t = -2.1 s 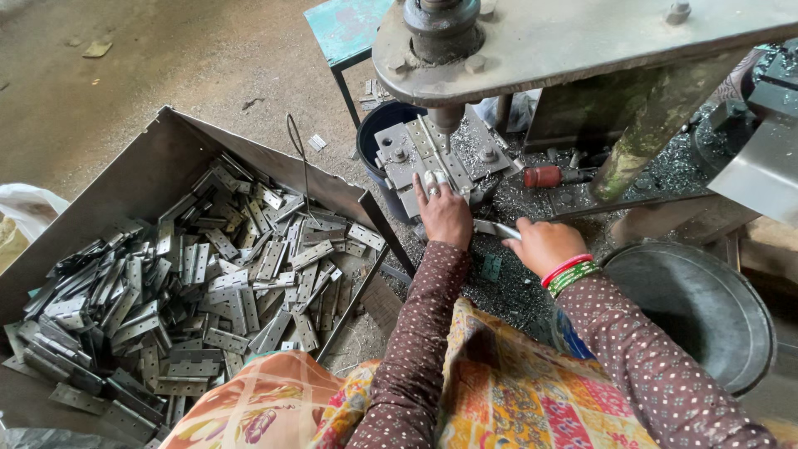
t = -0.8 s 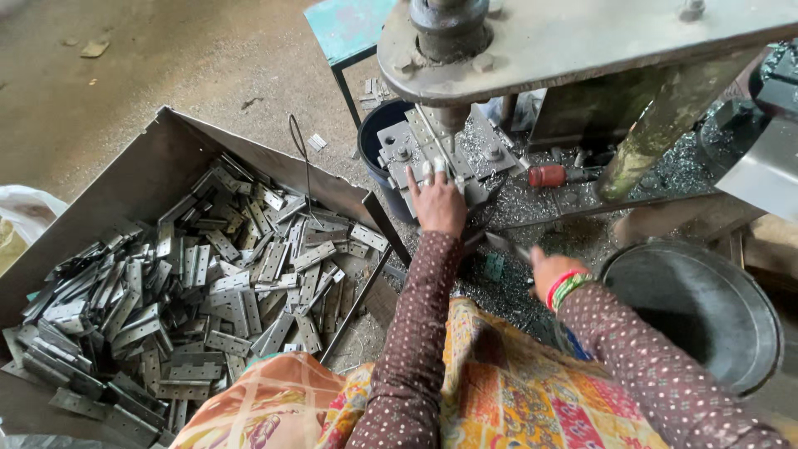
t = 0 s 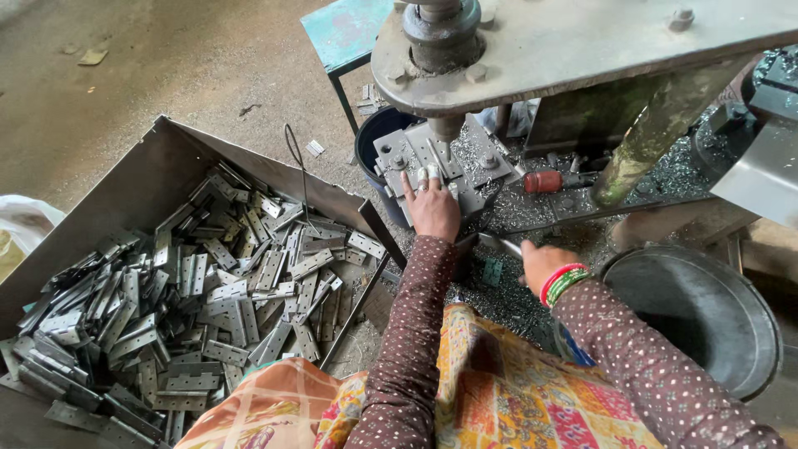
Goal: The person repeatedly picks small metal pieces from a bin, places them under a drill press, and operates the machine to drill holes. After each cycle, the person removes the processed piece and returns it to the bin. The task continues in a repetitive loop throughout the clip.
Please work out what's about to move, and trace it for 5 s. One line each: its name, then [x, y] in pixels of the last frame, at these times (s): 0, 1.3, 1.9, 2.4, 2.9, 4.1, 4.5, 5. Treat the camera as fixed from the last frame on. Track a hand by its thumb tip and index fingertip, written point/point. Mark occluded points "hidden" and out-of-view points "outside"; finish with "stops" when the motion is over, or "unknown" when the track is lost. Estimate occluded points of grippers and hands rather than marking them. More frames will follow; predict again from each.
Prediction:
steel hinge: [428, 155] [463, 192] [455, 187] [439, 180] [449, 177] [439, 166] [434, 156] [424, 139]
left hand: [443, 189]/[445, 194] [476, 219]/[466, 224] [441, 201]/[430, 193] [433, 199]/[424, 182] [461, 209]/[456, 206] [450, 197]/[448, 201] [443, 191]/[443, 193] [439, 177]/[439, 177]
right hand: [527, 273]/[537, 256] [513, 219]/[531, 210] [518, 212]/[534, 208] [516, 214]/[530, 215] [509, 229]/[529, 229] [528, 296]/[535, 265] [523, 280]/[539, 266] [534, 287]/[540, 257]

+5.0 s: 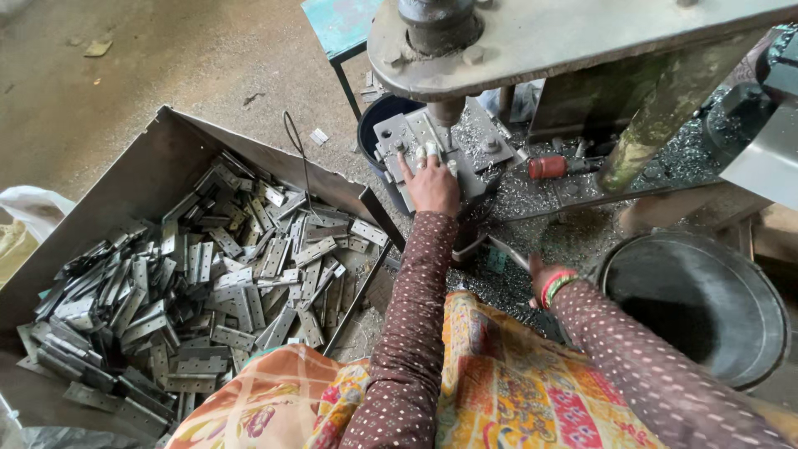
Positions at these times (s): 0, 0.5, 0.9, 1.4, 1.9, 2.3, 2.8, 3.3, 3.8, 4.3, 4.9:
metal drill press lever: [509, 252] [515, 224] [503, 220] [506, 223] [500, 225] [500, 228] [501, 230] [512, 260] [514, 263] [513, 255] [513, 264]
steel hinge: hidden hidden [304, 228] [305, 231] [304, 208] [447, 180] [454, 181] [453, 172] [448, 163] [442, 153] [435, 143]
left hand: [443, 174]/[443, 174] [340, 223]/[323, 218] [319, 252]/[315, 235] [319, 261]/[315, 244] [310, 227]/[301, 214] [444, 202]/[440, 177] [463, 209]/[457, 198] [461, 206]/[457, 206] [455, 190]/[454, 188] [449, 186]/[449, 189] [448, 181]/[449, 190]
right hand: [535, 286]/[542, 256] [525, 238]/[541, 223] [513, 226]/[529, 217] [515, 228]/[532, 220] [509, 231]/[529, 228] [508, 232]/[528, 229] [508, 241]/[528, 234] [536, 273]/[552, 283] [535, 306]/[544, 262] [535, 303]/[548, 272] [539, 313]/[546, 280]

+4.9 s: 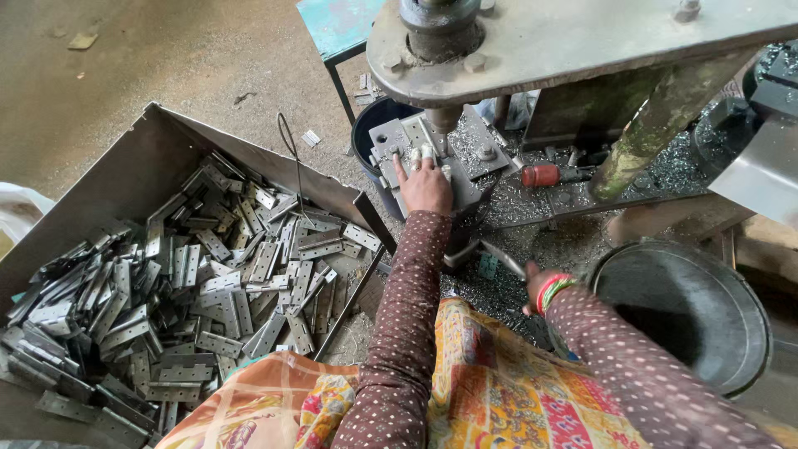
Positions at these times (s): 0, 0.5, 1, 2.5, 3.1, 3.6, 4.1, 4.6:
metal drill press lever: [504, 258] [487, 226] [495, 225] [501, 255] stops
steel hinge: [424, 136] [437, 165] [468, 186] [438, 167] [433, 161] [430, 148] [430, 150] [421, 135]
left hand: [437, 176]/[438, 184] [456, 205]/[449, 211] [450, 193]/[440, 191] [449, 193]/[443, 185] [445, 184]/[441, 176] [446, 192]/[442, 198] [440, 190]/[440, 179] [434, 171]/[434, 165]
right hand: [530, 307]/[536, 274] [501, 231]/[521, 219] [511, 210]/[526, 190] [528, 287]/[528, 262] [524, 287]/[536, 268] [526, 288]/[534, 264] [522, 276]/[543, 269] [527, 293]/[536, 263]

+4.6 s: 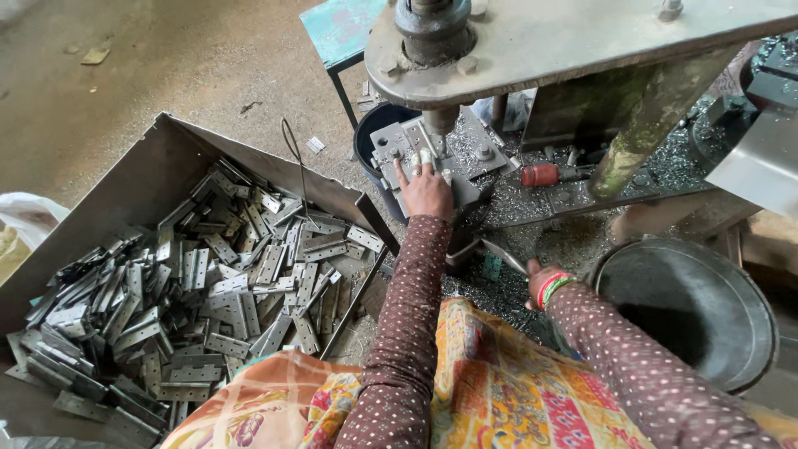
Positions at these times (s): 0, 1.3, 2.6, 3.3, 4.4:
metal drill press lever: [504, 256] [499, 239] [502, 216] [495, 222] [497, 226]
steel hinge: hidden hidden [321, 219] [318, 216] [450, 180]
left hand: [436, 175]/[436, 170] [441, 182]/[439, 189] [335, 233]/[332, 221] [310, 229]/[303, 227] [465, 212]/[453, 211]
right hand: [528, 295]/[537, 266] [518, 275]/[534, 248] [506, 225]/[525, 216] [502, 230]/[525, 227] [505, 238]/[526, 231]

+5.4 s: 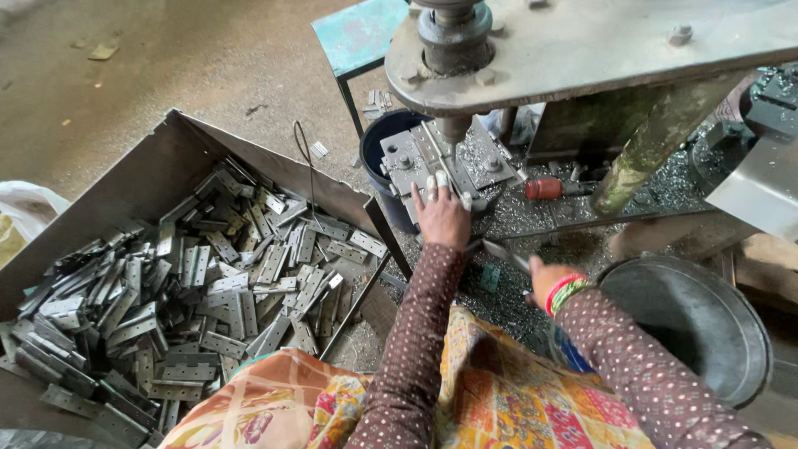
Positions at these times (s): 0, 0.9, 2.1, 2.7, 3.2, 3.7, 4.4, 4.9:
metal drill press lever: [507, 254] [509, 271] [506, 234] [500, 233] [500, 236] [502, 233] [491, 237] [504, 265]
steel hinge: [449, 178] [438, 159] [467, 200] [453, 176] [452, 170] [440, 184] [446, 178] [450, 176]
left hand: [460, 206]/[451, 207] [447, 186]/[445, 190] [461, 229]/[465, 205] [432, 199]/[425, 172] [438, 196]/[437, 184] [432, 198]/[433, 183] [451, 206]/[447, 200] [454, 200]/[449, 197]
right hand: [533, 294]/[542, 269] [527, 303]/[539, 280] [512, 214]/[527, 211] [514, 219]/[530, 213] [513, 218]/[530, 211] [514, 217]/[529, 213] [501, 234]/[521, 231] [526, 308]/[532, 280]

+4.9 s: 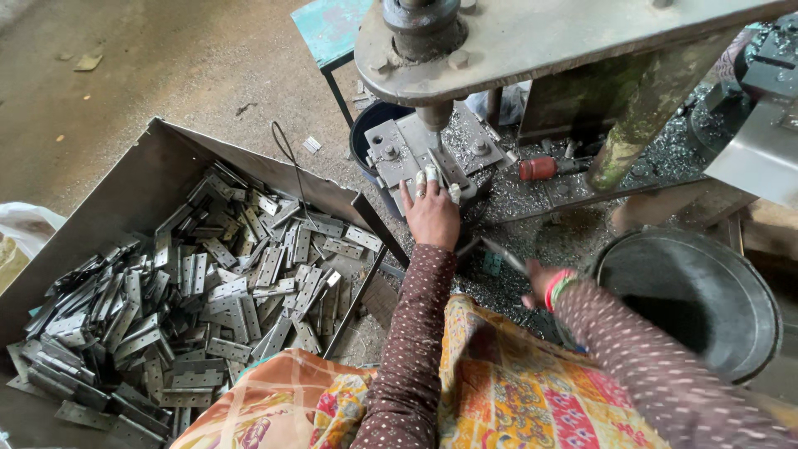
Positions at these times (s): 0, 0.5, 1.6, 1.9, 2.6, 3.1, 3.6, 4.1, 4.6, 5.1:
metal drill press lever: [504, 254] [497, 238] [504, 242] [506, 245] [504, 254] [505, 227] [499, 224] [495, 228] stops
steel hinge: [440, 170] [436, 164] [432, 148] [429, 139] [422, 137] [427, 145] stops
steel hinge: hidden hidden hidden hidden hidden hidden [312, 267] [301, 242] [408, 181] [450, 185]
left hand: [446, 194]/[441, 191] [450, 197]/[445, 199] [438, 186]/[438, 183] [439, 180]/[437, 178] [434, 171]/[433, 175] [338, 237]/[309, 232] [347, 273]/[320, 266] [323, 260]/[312, 249] [411, 196]/[408, 181] [467, 214]/[457, 203]
right hand: [528, 297]/[533, 267] [515, 277]/[531, 247] [521, 287]/[537, 254] [529, 300]/[538, 259] [525, 303]/[530, 253] [518, 243]/[533, 227] [512, 242]/[532, 229] [508, 248]/[527, 235] stops

